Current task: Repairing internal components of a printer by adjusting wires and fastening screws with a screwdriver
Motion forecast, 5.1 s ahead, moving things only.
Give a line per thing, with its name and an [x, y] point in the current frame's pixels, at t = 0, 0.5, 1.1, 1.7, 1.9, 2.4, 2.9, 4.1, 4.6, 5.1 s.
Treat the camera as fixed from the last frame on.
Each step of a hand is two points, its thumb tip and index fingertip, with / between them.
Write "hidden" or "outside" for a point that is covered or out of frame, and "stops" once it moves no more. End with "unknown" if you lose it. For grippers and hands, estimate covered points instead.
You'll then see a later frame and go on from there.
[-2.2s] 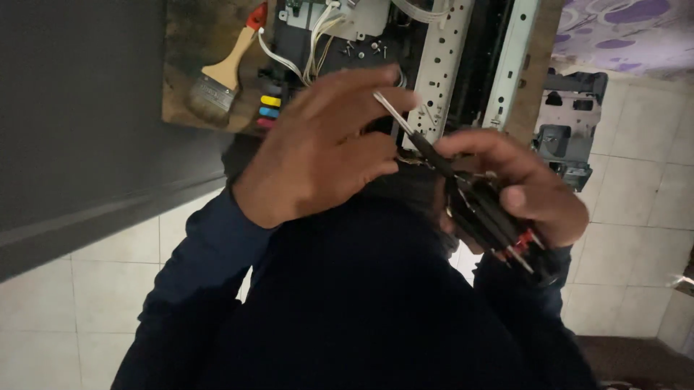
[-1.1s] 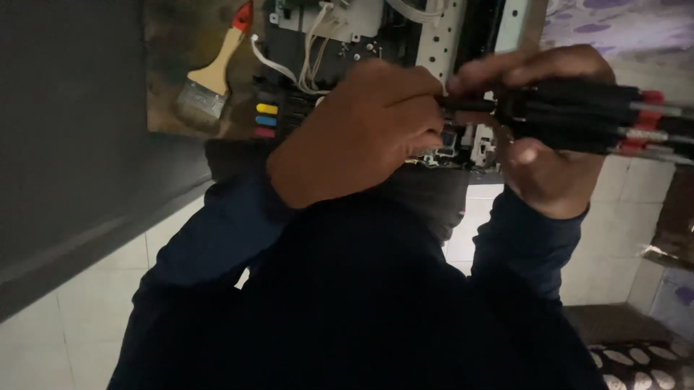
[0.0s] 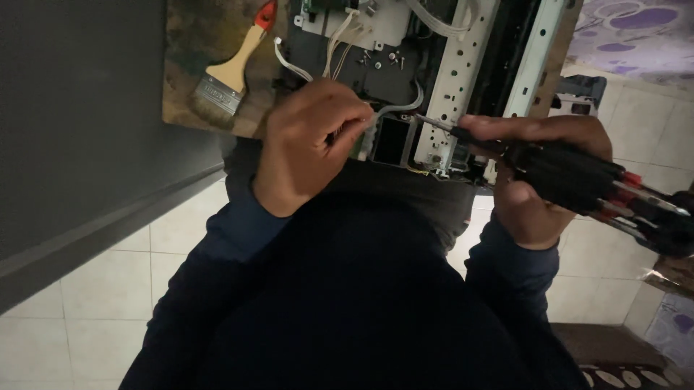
black and red multi-bit screwdriver: [567, 179] [545, 188] [555, 164] [572, 166] [557, 166] [536, 159] [506, 140] [422, 104] [424, 108] [413, 114]
small silver screw: [374, 115] [378, 121] [388, 128] [392, 125] [393, 127] [392, 127] hidden hidden hidden hidden
left hand: [368, 118]/[367, 112] [376, 118]/[378, 82] [384, 126]/[395, 100] [398, 120]/[395, 121] [399, 122]/[394, 121] [397, 125]/[398, 120] [380, 125]/[397, 111] [341, 124]/[353, 104] [393, 141]/[368, 125] [393, 148]/[365, 125]
right hand: [508, 186]/[527, 129] [481, 197]/[489, 140] [481, 173]/[474, 126] [508, 184]/[516, 118] [490, 179]/[497, 117] [470, 172]/[487, 118] [424, 152]/[431, 117] [361, 138]/[367, 106] [384, 171]/[412, 56] [358, 160]/[400, 76]

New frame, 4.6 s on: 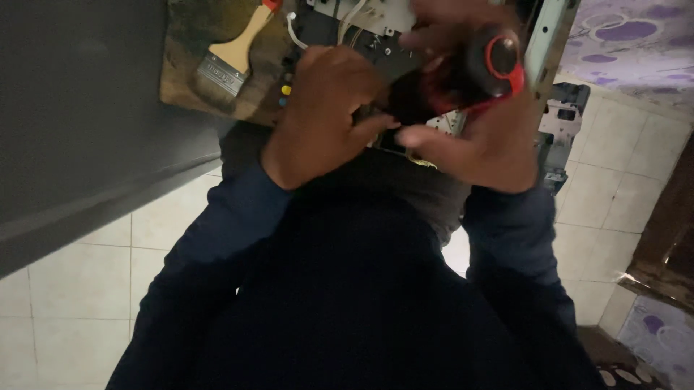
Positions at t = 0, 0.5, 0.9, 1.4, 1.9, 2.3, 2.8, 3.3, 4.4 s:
black and red multi-bit screwdriver: [442, 87] [430, 93] [434, 92] [437, 91] [434, 90] [435, 101] [423, 105] [422, 99] [589, 87]
left hand: [405, 124]/[380, 107] [407, 129]/[377, 107] [395, 125]/[389, 106] [399, 129]/[396, 93] [390, 115]/[388, 96] [388, 114]/[385, 106] [387, 117]/[383, 113] [383, 117]/[381, 115] [365, 58]/[365, 49]
right hand: [406, 144]/[442, 25] [376, 136]/[423, 50] [391, 118]/[429, 64] [395, 123]/[437, 58] [396, 116]/[431, 61] [399, 130]/[429, 67] [397, 133]/[411, 70] [392, 127]/[420, 60] [601, 84]/[628, 51]

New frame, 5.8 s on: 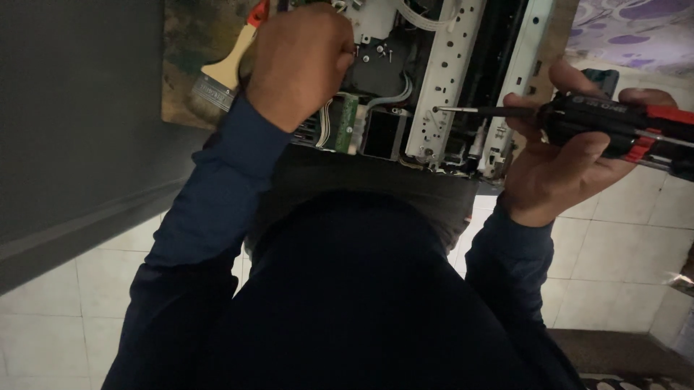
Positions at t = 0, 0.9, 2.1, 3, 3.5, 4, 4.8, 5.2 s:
black and red multi-bit screwdriver: [591, 122] [603, 134] [670, 220] [659, 218] [660, 216] [660, 216] [656, 224] [638, 214]
small silver screw: hidden hidden [511, 147] [512, 147] [510, 150] [510, 154] [535, 167] [526, 170]
left hand: [352, 56]/[341, 59] [418, 77]/[427, 94] [505, 153]/[517, 136] [501, 140]/[509, 141] [509, 155]/[518, 146] [506, 158]/[527, 140] [494, 146]/[547, 123] [481, 163]/[541, 122]
right hand: [592, 140]/[620, 99] [587, 147]/[634, 108] outside [657, 245]/[661, 200] [638, 244]/[651, 193] [656, 242]/[651, 191] [644, 242]/[644, 204] [618, 224]/[614, 190]

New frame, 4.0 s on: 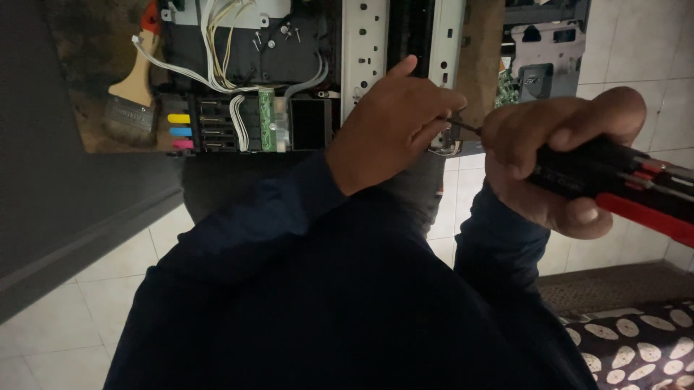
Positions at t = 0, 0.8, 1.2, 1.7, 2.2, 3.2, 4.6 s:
black and red multi-bit screwdriver: [586, 173] [590, 179] [572, 170] [563, 157] [560, 136] [551, 147] [556, 153]
small silver screw: [448, 119] [457, 135] [450, 140] [445, 140] hidden hidden hidden
left hand: [446, 124]/[461, 101] [436, 112]/[476, 79] [428, 132]/[470, 79] [434, 130]/[467, 74] [430, 142]/[462, 79] [421, 152]/[437, 87] [420, 155]/[429, 96]
right hand: [581, 205]/[575, 144] [578, 203]/[577, 158] [551, 186]/[546, 146] [524, 170]/[522, 130] [531, 151]/[613, 112] [516, 197]/[587, 72] [524, 184]/[551, 125]

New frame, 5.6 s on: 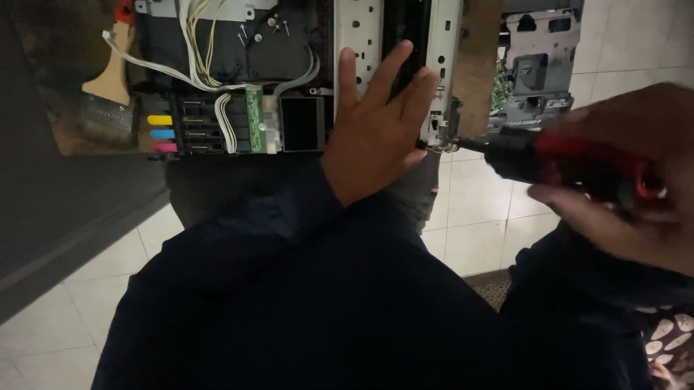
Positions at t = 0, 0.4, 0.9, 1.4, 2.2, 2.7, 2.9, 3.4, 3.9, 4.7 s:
black and red multi-bit screwdriver: [564, 163] [568, 146] [558, 148] [563, 153] [563, 140] [560, 162] [560, 148] [559, 159] [562, 158] [560, 151]
right hand: [543, 189]/[588, 97] [528, 169]/[566, 92] [542, 201]/[583, 73] [535, 184]/[584, 89] [532, 192]/[601, 58] [552, 195]/[578, 99] [527, 194]/[589, 89] [539, 198]/[559, 105] [522, 199]/[575, 105] [519, 185]/[591, 95]

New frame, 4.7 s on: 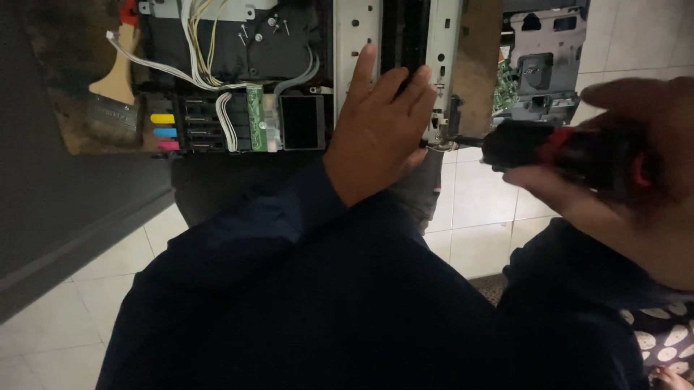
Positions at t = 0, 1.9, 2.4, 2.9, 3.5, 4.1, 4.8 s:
black and red multi-bit screwdriver: [558, 153] [570, 145] [559, 156] [561, 150] [568, 160] [552, 148] [587, 164]
left hand: [422, 151]/[433, 89] [424, 153]/[434, 92] [424, 155]/[436, 92] [422, 156]/[436, 92] [252, 118]/[266, 76] [228, 96]/[224, 67] [245, 45]/[237, 42]
right hand: [518, 187]/[588, 97] [525, 171]/[622, 90] [515, 191]/[584, 90] [513, 151]/[613, 118] [529, 148]/[639, 130] [475, 140]/[520, 110] [524, 157]/[583, 122]

